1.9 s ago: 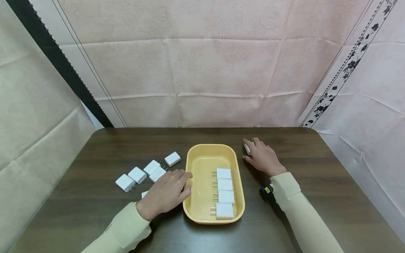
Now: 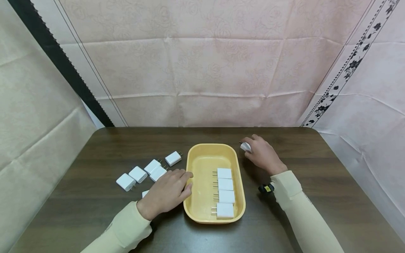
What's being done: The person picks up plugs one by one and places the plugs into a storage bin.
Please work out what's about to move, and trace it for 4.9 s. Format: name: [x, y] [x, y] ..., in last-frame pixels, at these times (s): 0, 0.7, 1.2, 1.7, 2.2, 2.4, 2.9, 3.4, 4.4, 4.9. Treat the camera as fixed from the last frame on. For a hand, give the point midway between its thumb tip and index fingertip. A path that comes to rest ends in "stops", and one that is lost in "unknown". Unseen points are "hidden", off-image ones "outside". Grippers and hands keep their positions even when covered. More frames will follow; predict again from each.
white plug adapter: [246, 147] [239, 145] [233, 148] [227, 153] [225, 155] [224, 157] [223, 160] [223, 161] [222, 163] [222, 164]
right hand: [243, 147] [234, 144] [229, 147] [224, 153] [221, 156] [220, 158] [220, 160] [220, 162] [220, 164] [219, 165]

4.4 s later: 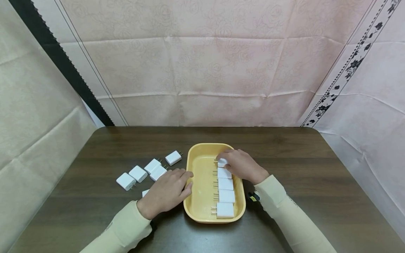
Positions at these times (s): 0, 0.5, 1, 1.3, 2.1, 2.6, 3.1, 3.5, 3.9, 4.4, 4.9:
left hand: [191, 180] [191, 180] [191, 180] [191, 180] [191, 180] [190, 180] [190, 180] [190, 180] [190, 180] [189, 174] [178, 176]
right hand: [220, 163] [219, 165] [219, 166] [219, 166] [218, 165] [218, 165] [222, 162] [226, 150] [230, 155] stops

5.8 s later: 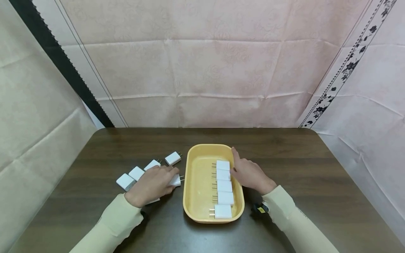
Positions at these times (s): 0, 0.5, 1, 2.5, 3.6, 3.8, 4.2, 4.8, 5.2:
white plug adapter: [175, 181] [173, 177] [174, 175] [193, 188] [200, 199] [201, 200] stops
left hand: [174, 181] [173, 175] [174, 173] [194, 187] [201, 199] [202, 200] [201, 201] [201, 201] [200, 206]

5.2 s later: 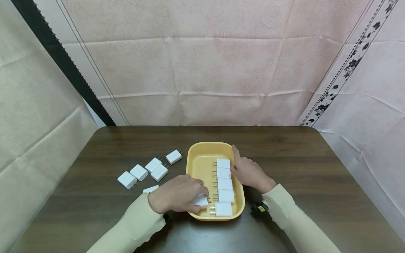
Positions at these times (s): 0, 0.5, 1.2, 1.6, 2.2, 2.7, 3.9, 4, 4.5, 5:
left hand: [201, 204] [203, 206] [203, 209] [205, 210] [206, 208] [205, 193] [178, 163] [178, 163] [170, 163] [166, 165]

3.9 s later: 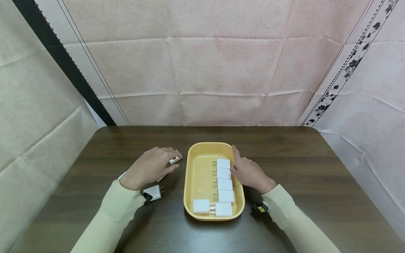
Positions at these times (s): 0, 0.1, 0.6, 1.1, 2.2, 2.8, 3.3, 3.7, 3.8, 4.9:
white plug adapter: [160, 173] [160, 173] [160, 173] [160, 173] [162, 172] [163, 171] [166, 169] [169, 168] [170, 167] [182, 171]
left hand: [179, 163] [178, 162] [170, 163] [166, 165] [166, 170] [166, 171] [169, 170] [172, 168] [173, 168] [187, 171]

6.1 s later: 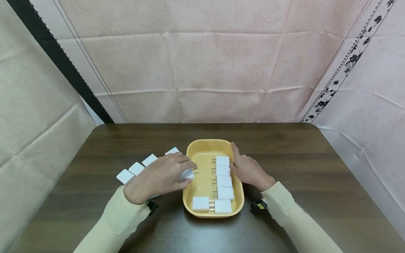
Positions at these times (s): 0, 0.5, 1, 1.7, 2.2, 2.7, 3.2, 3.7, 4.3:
white plug adapter: [187, 174] [188, 176] [190, 177] [195, 181] [197, 184] [197, 185] [200, 188] stops
left hand: [190, 174] [191, 175] [194, 177] [199, 180] [201, 182] [201, 184] [204, 188] stops

